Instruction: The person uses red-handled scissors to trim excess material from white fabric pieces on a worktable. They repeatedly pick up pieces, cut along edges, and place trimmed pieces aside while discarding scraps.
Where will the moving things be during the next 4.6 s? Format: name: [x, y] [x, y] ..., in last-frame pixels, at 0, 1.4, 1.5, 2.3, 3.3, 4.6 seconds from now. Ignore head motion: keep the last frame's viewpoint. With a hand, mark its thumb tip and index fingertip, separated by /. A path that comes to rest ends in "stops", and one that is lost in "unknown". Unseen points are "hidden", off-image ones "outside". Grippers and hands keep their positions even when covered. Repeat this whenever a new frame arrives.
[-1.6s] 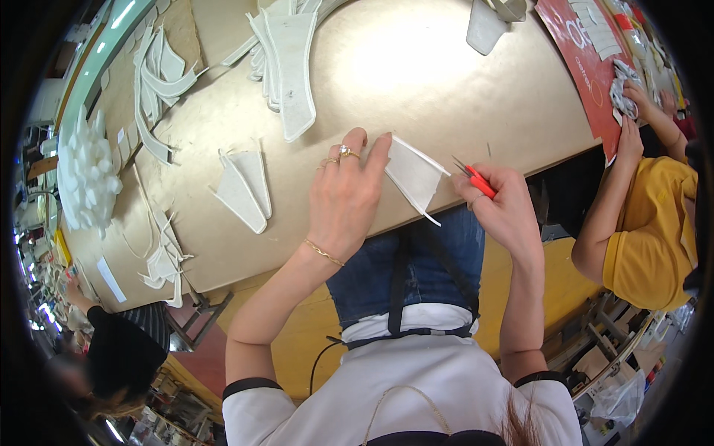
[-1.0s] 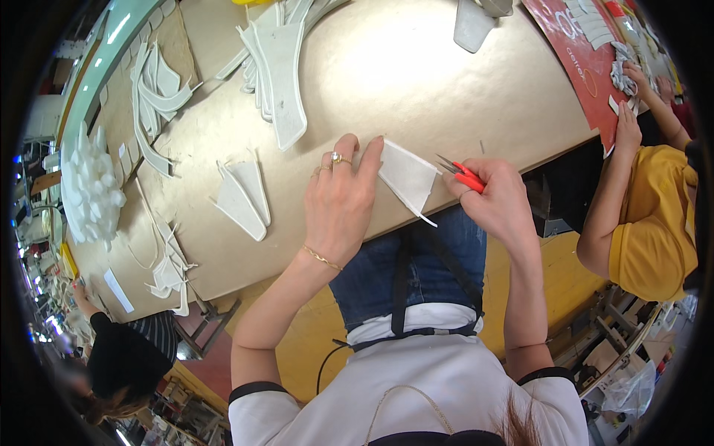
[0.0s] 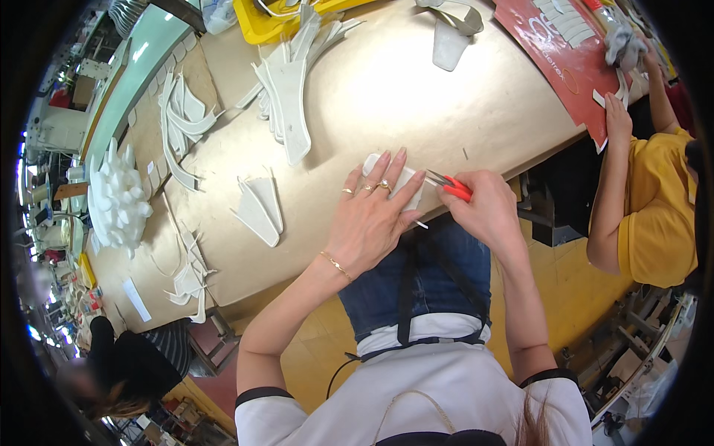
red-handled scissors: [452, 186] [406, 145] [406, 145] [455, 151] [414, 132] [452, 75]
white tapered fabric piece: [397, 182] [384, 180] [383, 179] [386, 166] [261, 211] [261, 211]
white tapered fabric piece: [450, 47] [450, 47] [450, 47] [450, 47] [450, 47] [407, 122]
thin white cord: [431, 182] [491, 80] [491, 79] [491, 78] [509, 87] [464, 148]
left hand: [411, 210]/[420, 174] [375, 157]/[369, 163] [376, 157]/[370, 163] [374, 162]/[359, 128] [387, 77]/[387, 61] [405, 110]/[401, 73]
right hand: [449, 192]/[465, 200] [411, 155]/[411, 135] [411, 154]/[411, 134] [444, 137]/[450, 129] [430, 130]/[419, 118] [435, 75]/[424, 75]

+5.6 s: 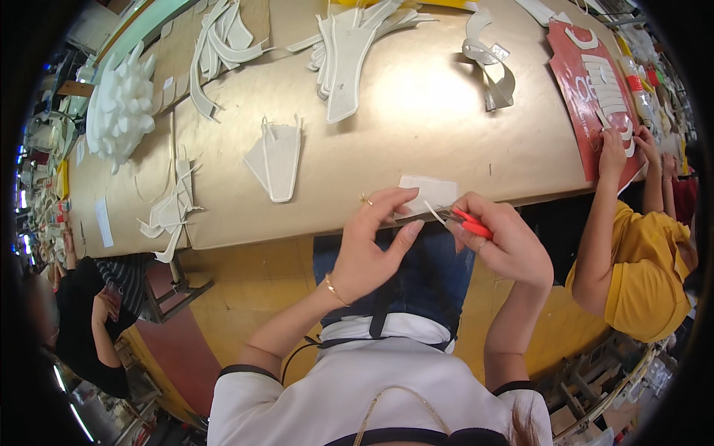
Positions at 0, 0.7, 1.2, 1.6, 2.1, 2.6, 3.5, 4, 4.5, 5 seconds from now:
red-handled scissors: [471, 224] [452, 185] [443, 179] [441, 180] [436, 177] [471, 179] [490, 184] [488, 185] [468, 214] [445, 228]
thin white cord: [437, 215] [412, 187] [411, 178] [409, 179] [417, 179] [443, 183] [464, 185] [464, 186] [461, 190] [455, 198]
left hand: [418, 229]/[416, 192] [393, 190]/[388, 190] [389, 183]/[383, 186] [388, 185]/[382, 188] [417, 226]/[415, 195] [431, 236]/[411, 192] [437, 224]/[417, 182] [439, 227]/[444, 183] [420, 210]/[445, 181] [409, 207]/[445, 178]
right hand: [457, 230]/[459, 227] [433, 191]/[448, 200] [429, 180]/[449, 190] [427, 179]/[446, 189] [425, 181]/[441, 188] [457, 186]/[471, 191] [477, 188]/[492, 196] [476, 188]/[490, 198] [463, 215]/[470, 198] [446, 229]/[454, 203]

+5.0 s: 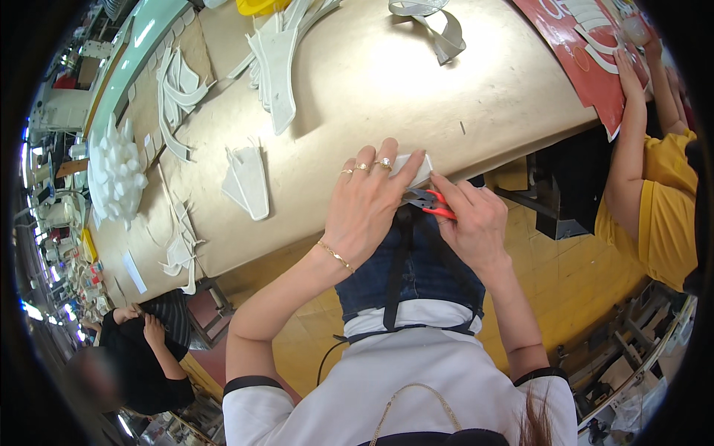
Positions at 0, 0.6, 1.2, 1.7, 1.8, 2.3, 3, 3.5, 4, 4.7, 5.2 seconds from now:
red-handled scissors: [433, 203] [426, 208] [525, 237] [469, 94] [444, 93] [398, 125] [400, 146] [416, 149] [410, 143] [405, 147] [399, 147]
white tapered fabric piece: [404, 171] [406, 169] [411, 183] [363, 155] [365, 157] [385, 165] [383, 171] [388, 169] [385, 169] stops
thin white cord: [430, 169] [425, 178] [473, 183] [403, 116] [394, 111] [375, 133] [370, 147] [377, 146] stops
left hand: [390, 190]/[418, 150] [391, 186]/[427, 156] [430, 167]/[422, 147] [351, 153]/[318, 127] [349, 159]/[331, 132] [378, 176]/[353, 153] [378, 180]/[353, 153] [378, 180]/[353, 153] [376, 181]/[350, 152] [373, 180]/[364, 146] [367, 184]/[355, 150]
right hand: [436, 204]/[436, 174] [434, 218]/[430, 176] [510, 235]/[513, 228] [449, 95]/[471, 87] [423, 97]/[444, 85] [380, 138]/[403, 129] [381, 147]/[406, 158] [395, 156]/[416, 165] [395, 146]/[421, 158] [395, 151]/[414, 155] [391, 151]/[410, 155]

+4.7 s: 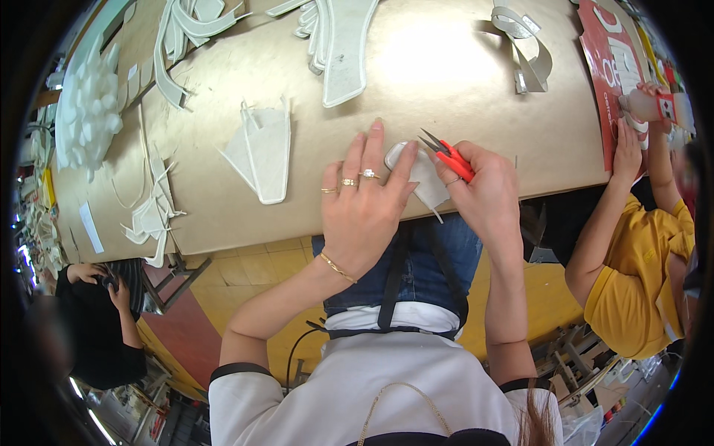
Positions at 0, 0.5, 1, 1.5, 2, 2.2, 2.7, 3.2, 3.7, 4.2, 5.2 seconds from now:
red-handled scissors: [451, 158] [444, 155] [444, 153] [484, 171] [503, 196] [500, 197] [494, 197] [495, 202] [622, 163] [464, 154] [456, 129]
white tapered fabric piece: [422, 175] [420, 175] [423, 178] [428, 178] [430, 180] [432, 180] [424, 177] [432, 178] [434, 197] [383, 197] [273, 175]
thin white cord: [426, 152] [421, 149] [423, 153] [442, 161] [466, 180] [465, 182] [461, 183] [461, 180] [553, 200] [521, 85] [535, 94]
left hand: [406, 182]/[410, 145] [399, 185]/[400, 146] [413, 202]/[417, 165] [421, 205]/[421, 164] [420, 200]/[419, 150] [420, 197]/[419, 149] [432, 216]/[449, 170] [436, 202]/[456, 170] [434, 170]/[423, 155] [402, 152]/[382, 148] [248, 133]/[232, 117]
right hand: [441, 160]/[456, 169] [437, 158]/[451, 167] [442, 158]/[450, 169] [466, 170]/[483, 188] [487, 191]/[499, 211] [484, 192]/[498, 211] [484, 196]/[495, 207] [490, 204]/[503, 217] [617, 149]/[616, 153] [459, 155]/[475, 130] [461, 132]/[465, 99]

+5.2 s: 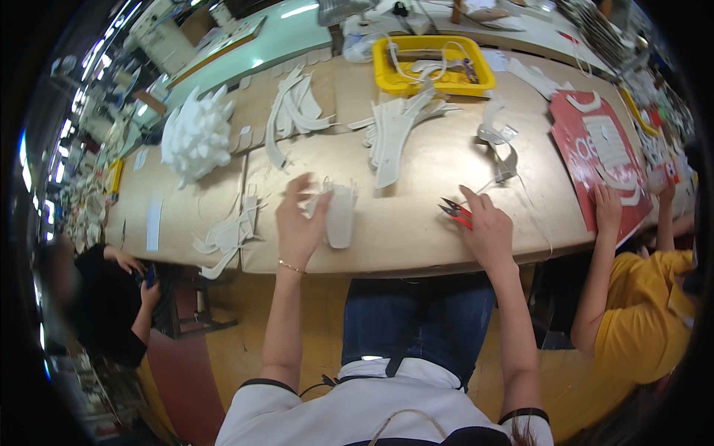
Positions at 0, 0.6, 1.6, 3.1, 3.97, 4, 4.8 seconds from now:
red-handled scissors: [460, 214] [543, 246] [531, 140] [597, 309] [530, 293] [524, 292] [489, 277]
thin white cord: [513, 181] [529, 219] [523, 221] [549, 323] [504, 303] [500, 302] [481, 278]
curved white fabric strip: [494, 134] [494, 134] [489, 156] [431, 99] [486, 249] [488, 251] [475, 246]
curled gray fabric strip: [509, 159] [509, 159] [504, 131] [542, 135] stops
left hand: [326, 195]/[317, 184] [459, 202]/[464, 187] [474, 172]/[474, 168] [433, 156]/[427, 133] [488, 280]/[483, 244] [485, 282]/[484, 249] [477, 294]/[475, 280]
right hand: [464, 217]/[465, 192] [524, 235]/[531, 229] [511, 134]/[503, 144] [590, 301]/[584, 303] [518, 288]/[515, 292] [513, 287]/[510, 290] [532, 278]/[499, 228]

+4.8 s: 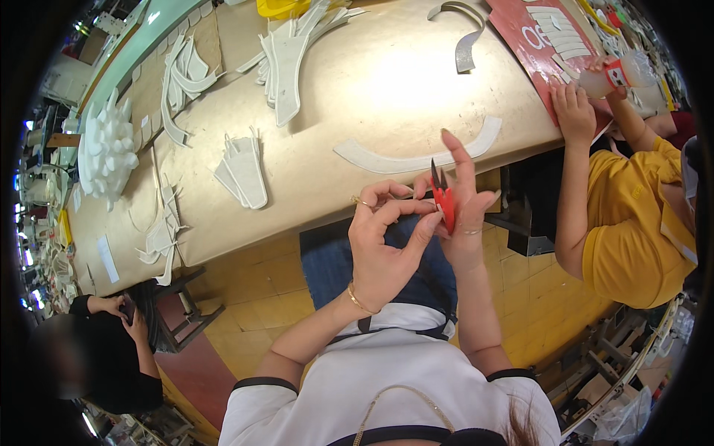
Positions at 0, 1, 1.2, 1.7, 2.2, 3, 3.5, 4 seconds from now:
red-handled scissors: [443, 201] [472, 176] [480, 182] [428, 188] [413, 181] [395, 183] stops
thin white cord: [433, 203] [431, 204] [419, 207] [376, 189] [369, 177] [362, 165] stops
left hand: [434, 223]/[426, 206] [415, 205]/[410, 201] [396, 206]/[392, 201] [367, 196]/[361, 171] [360, 206]/[348, 171] [342, 165]/[337, 158] [344, 164]/[339, 157] [341, 190]/[340, 170]
right hand: [499, 197]/[444, 136] [458, 157]/[439, 152] [444, 176]/[437, 172] [385, 201]/[389, 197] [377, 186]/[382, 191] [384, 187]/[386, 181] stops

